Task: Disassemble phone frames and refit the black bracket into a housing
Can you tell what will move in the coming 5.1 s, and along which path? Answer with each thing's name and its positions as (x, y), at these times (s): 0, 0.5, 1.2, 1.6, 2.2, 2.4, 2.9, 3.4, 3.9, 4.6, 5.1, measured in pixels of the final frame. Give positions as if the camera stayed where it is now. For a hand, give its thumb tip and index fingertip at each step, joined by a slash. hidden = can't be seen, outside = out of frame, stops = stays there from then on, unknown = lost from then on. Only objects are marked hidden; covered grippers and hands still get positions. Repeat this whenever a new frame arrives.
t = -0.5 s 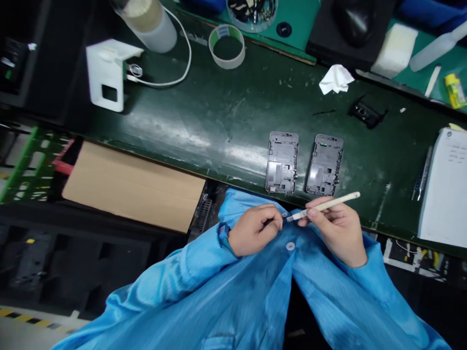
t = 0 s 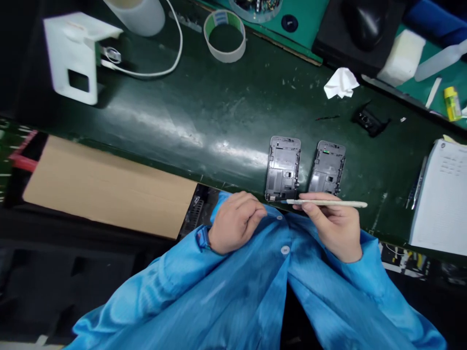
cream-handled craft knife: (326, 203) (313, 195) (313, 203) (307, 217) (295, 218) (290, 213) (286, 168) (283, 167) (280, 165) stops
left hand: (267, 210)/(266, 216) (274, 200)/(276, 176) (275, 200)/(277, 177) (274, 198)/(278, 176) (273, 198)/(278, 177) (272, 198)/(278, 177) (273, 198)/(277, 175) (272, 200)/(273, 183) (270, 198)/(270, 196) (268, 197)/(265, 194) (267, 196)/(265, 194)
right hand: (302, 202)/(299, 199) (290, 195)/(285, 194) (289, 200)/(281, 199) (286, 208)/(276, 204) (280, 206)/(267, 204) (279, 203)/(265, 201) (273, 183)/(272, 186) (272, 178)/(267, 182) (272, 176)/(271, 183) (274, 176)/(273, 186) (272, 180)/(271, 186)

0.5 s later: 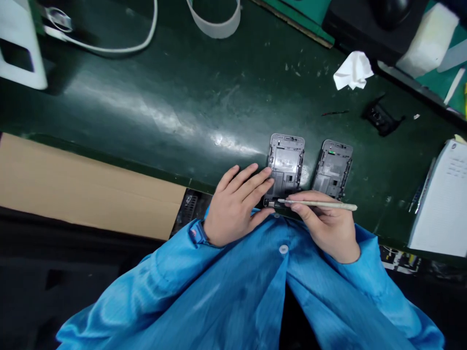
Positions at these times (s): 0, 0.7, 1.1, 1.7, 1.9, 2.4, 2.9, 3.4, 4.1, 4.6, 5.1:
cream-handled craft knife: (317, 204) (318, 214) (310, 229) (297, 231) (291, 224) (287, 171) (283, 170) (280, 167) (277, 168) stops
left hand: (273, 206)/(275, 180) (274, 206)/(277, 180) (273, 204)/(277, 180) (272, 204)/(278, 181) (270, 204)/(278, 181) (271, 204)/(277, 179) (270, 205)/(272, 186) (268, 204)/(269, 201) (266, 202)/(262, 199) stops
right hand: (291, 202)/(286, 201) (290, 208)/(281, 208) (287, 216)/(276, 214) (280, 215)/(265, 212) (279, 212)/(263, 209) (272, 187)/(271, 190) (270, 181)/(266, 186) (271, 179)/(269, 187) (273, 180)/(272, 191) (271, 185)/(269, 191) (270, 183)/(269, 190)

